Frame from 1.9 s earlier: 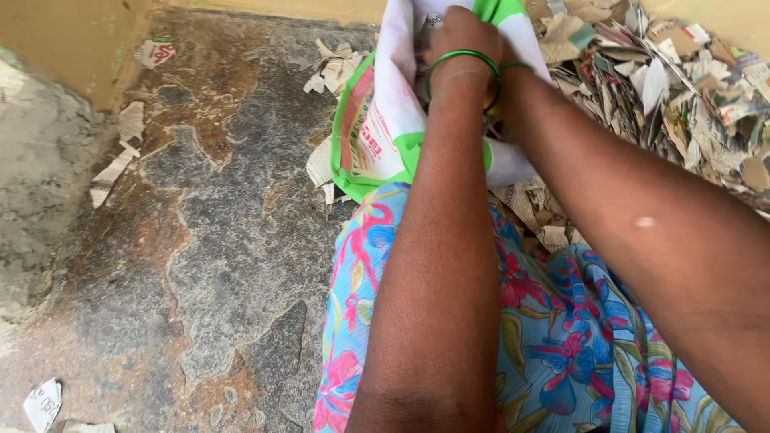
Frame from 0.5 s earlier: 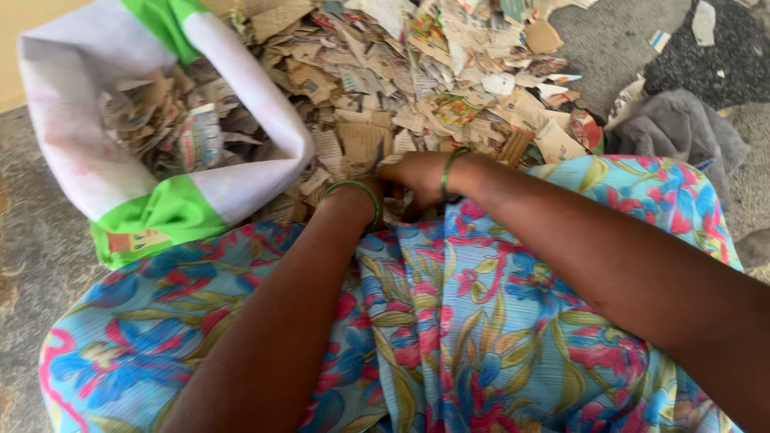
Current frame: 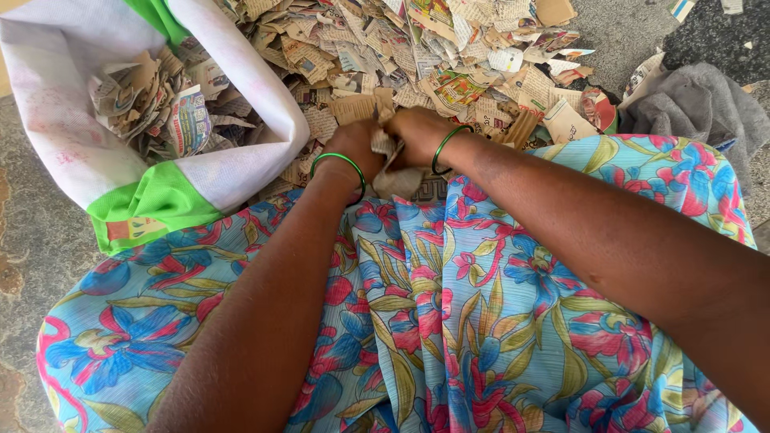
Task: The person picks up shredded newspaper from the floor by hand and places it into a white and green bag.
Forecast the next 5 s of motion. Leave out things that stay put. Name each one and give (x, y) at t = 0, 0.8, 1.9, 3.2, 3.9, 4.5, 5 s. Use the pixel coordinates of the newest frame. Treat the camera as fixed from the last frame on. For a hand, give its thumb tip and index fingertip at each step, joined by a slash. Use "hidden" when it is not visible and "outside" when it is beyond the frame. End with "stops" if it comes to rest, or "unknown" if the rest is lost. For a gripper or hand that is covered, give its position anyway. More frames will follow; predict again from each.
white and green bag: (154, 118) (154, 118) (154, 118) (154, 118) (154, 118) (141, 130) (157, 135)
bunch of newspaper scraps with small red patch: (390, 147) (377, 88) (367, 72) (377, 61) outside hidden hidden
left hand: (383, 157)/(375, 135) (363, 118)/(344, 98) (376, 86)/(351, 70) (366, 95)/(341, 40) (156, 26)/outside (111, 55)/(92, 56) (147, 48)/(151, 57)
right hand: (392, 171)/(393, 143) (388, 94)/(407, 94) (385, 68)/(376, 72) (380, 87)/(386, 55) (158, 11)/outside (135, 35)/(152, 51) (144, 133)/(142, 119)

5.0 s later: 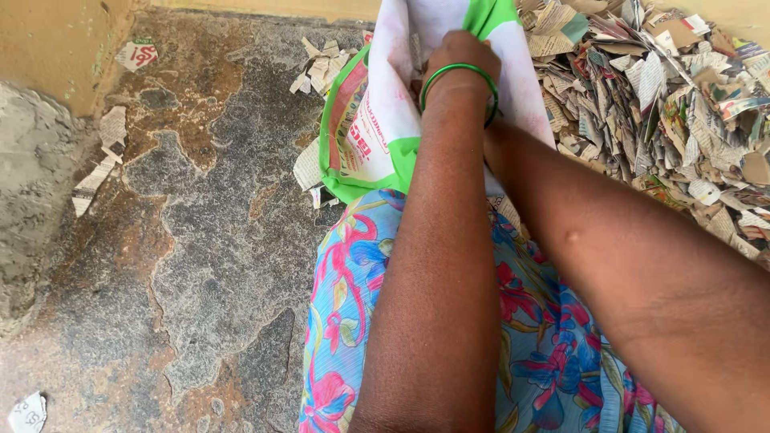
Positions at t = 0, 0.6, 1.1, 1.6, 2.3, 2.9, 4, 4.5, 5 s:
white and green bag: (421, 106) (439, 92) stops
bunch of beige newspaper and cardboard scraps: hidden hidden hidden (634, 194) (626, 155) (638, 142) (655, 139) (646, 139) (676, 137)
left hand: (482, 43)/(464, 49) (626, 112)/(598, 87) (609, 211)/(567, 167) (636, 247)/(600, 171) (600, 200)/(584, 141) (621, 153)/(617, 136) (578, 208)/(573, 147) (554, 164)/(564, 132) (643, 154)/(705, 97)
right hand: (424, 101)/(428, 90) (646, 124)/(652, 100) (689, 217)/(734, 181) (621, 234)/(639, 168) (609, 166)/(631, 127) (649, 146)/(672, 112) (668, 133)/(678, 112) (657, 137)/(667, 119) (663, 132)/(662, 109)

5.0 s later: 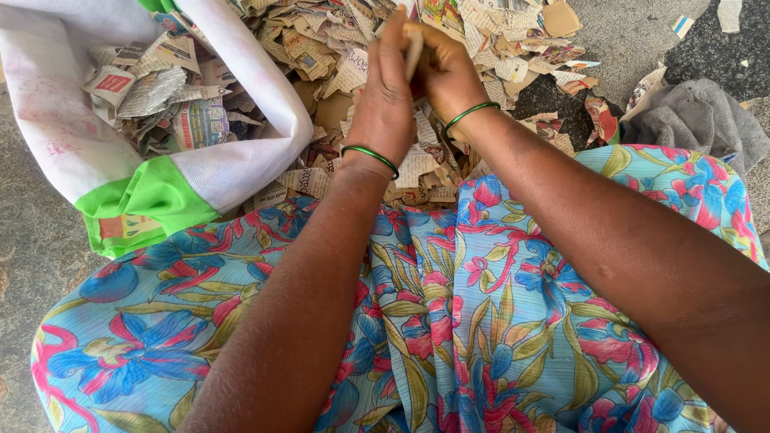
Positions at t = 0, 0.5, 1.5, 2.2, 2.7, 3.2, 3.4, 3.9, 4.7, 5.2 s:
white and green bag: (152, 115) (152, 115) (152, 115) (152, 115) (147, 119) (170, 111) stops
bunch of beige newspaper and cardboard scraps: (411, 58) (409, 67) (402, 78) outside hidden hidden hidden (184, 68) stops
bunch of newspaper scraps with red and green print: hidden hidden hidden hidden hidden hidden hidden hidden (413, 126) (404, 65)
left hand: (395, 88)/(392, 10) (405, 91)/(394, 52) (400, 95)/(360, 81) outside (139, 32)/(100, 37) (137, 37)/(86, 31) (157, 41)/(91, 34) (272, 41)/(243, 14) (410, 177)/(380, 113) (396, 104)/(364, 58)
right hand: (410, 53)/(398, 27) (412, 66)/(412, 33) (409, 82)/(412, 69) outside (149, 122)/(132, 98) (200, 151)/(183, 116) (214, 156)/(187, 114) (349, 89)/(347, 68) (435, 195)/(427, 128) (403, 101)/(432, 24)

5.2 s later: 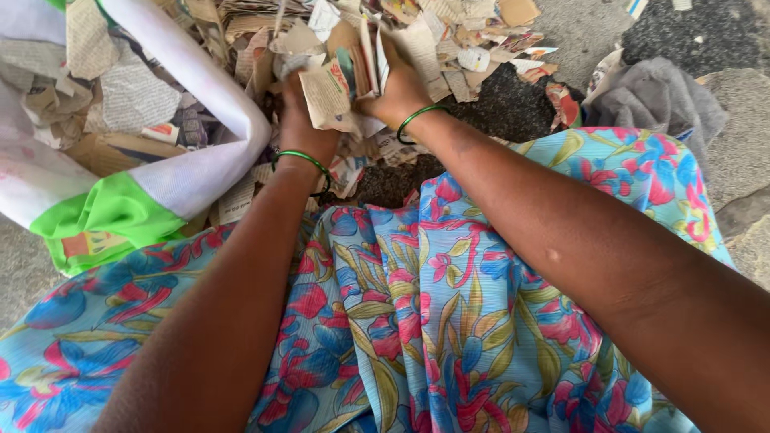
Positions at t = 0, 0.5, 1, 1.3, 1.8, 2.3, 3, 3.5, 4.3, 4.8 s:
bunch of newspaper scraps with red and green print: (346, 75) (350, 56) (343, 38) (326, 66) (328, 102) (325, 92) (337, 90) (329, 101) (336, 81) (325, 68)
left hand: (343, 114)/(304, 71) (330, 100)/(301, 50) (316, 27)/(282, 6) (329, 55)/(318, 45) (321, 95)/(303, 81) (318, 86)/(300, 72) (337, 71)/(335, 61) (321, 87)/(302, 72) (313, 71)/(311, 62) (316, 65)/(303, 42)
right hand: (351, 110)/(370, 31) (363, 54)/(368, 29) (362, 11)/(364, 2) (339, 54)/(337, 35) (356, 100)/(354, 61) (358, 52)/(362, 51) (354, 68)/(342, 35) (386, 144)/(384, 98) (331, 86)/(332, 48) (327, 91)/(321, 68)

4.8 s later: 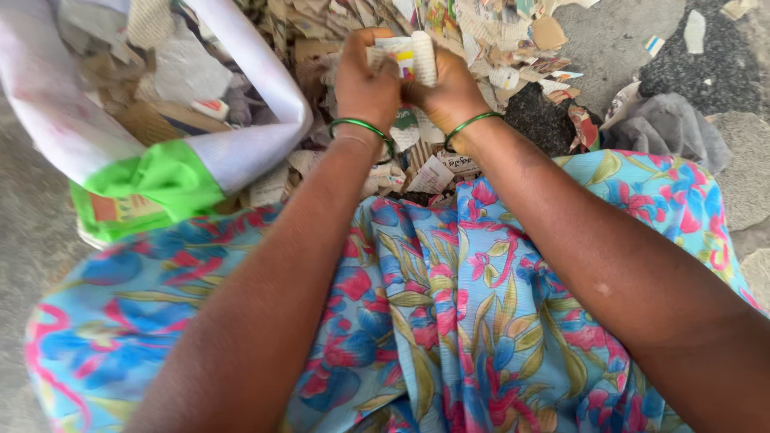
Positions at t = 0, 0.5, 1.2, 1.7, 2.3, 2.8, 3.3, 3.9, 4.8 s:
white and green bag: (154, 103) (154, 103) (186, 92) (190, 94) (183, 97) stops
bunch of newspaper scraps with red and green print: (404, 66) outside outside (155, 26) (162, 76) stops
bunch of paper scraps with brown cardboard piece: hidden hidden hidden hidden hidden (408, 84) (426, 73) (432, 26) (511, 31)
left hand: (391, 62)/(383, 38) outside (141, 9)/(127, 14) (129, 6)/(151, 27) (381, 79)/(363, 55) (408, 121)/(369, 69) (412, 104)/(399, 52) (434, 70)/(410, 34) (417, 71)/(397, 44)
right hand: (396, 89)/(394, 66) outside (221, 59)/(223, 48) (235, 67)/(232, 31) (423, 89)/(417, 67) (414, 111)/(437, 55) (437, 101)/(448, 79) (459, 30)/(466, 6) outside/(556, 3)

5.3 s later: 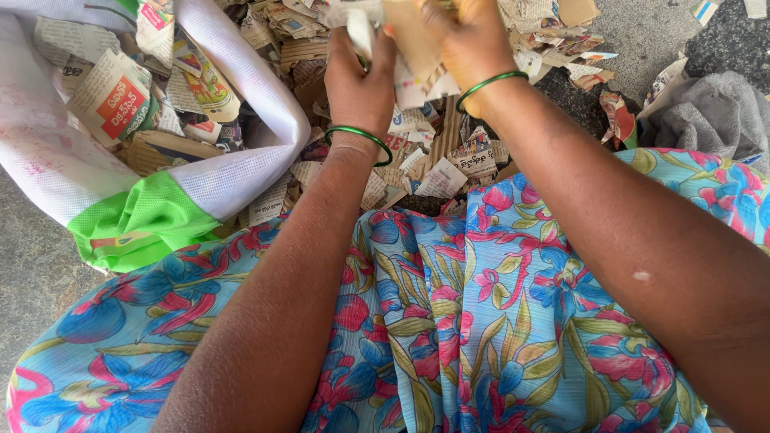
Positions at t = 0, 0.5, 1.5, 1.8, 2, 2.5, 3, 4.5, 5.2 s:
white and green bag: (149, 123) (149, 123) (133, 121) (163, 113) (179, 107) (167, 110) stops
bunch of paper scraps with brown cardboard piece: (407, 46) (397, 51) hidden hidden hidden hidden (163, 80) stops
paper scrap with red lettering and teal corner: hidden hidden (392, 75) (392, 75) (392, 75) (396, 63) (400, 52) (411, 68) (415, 52)
left hand: (386, 32)/(361, 14) (384, 65)/(342, 2) (90, 39)/(57, 31) (100, 22)/(86, 29) (85, 31)/(123, 60) outside/(38, 1) (386, 95)/(342, 54) (397, 87)/(381, 70) (409, 90)/(385, 71)
right hand: (426, 6)/outside (398, 53)/(402, 29) (113, 62)/(98, 48) (165, 84)/(159, 77) (186, 83)/(181, 72) (142, 60)/(109, 40) (425, 83)/(416, 68) (405, 90)/(404, 72) (409, 85)/(410, 77)

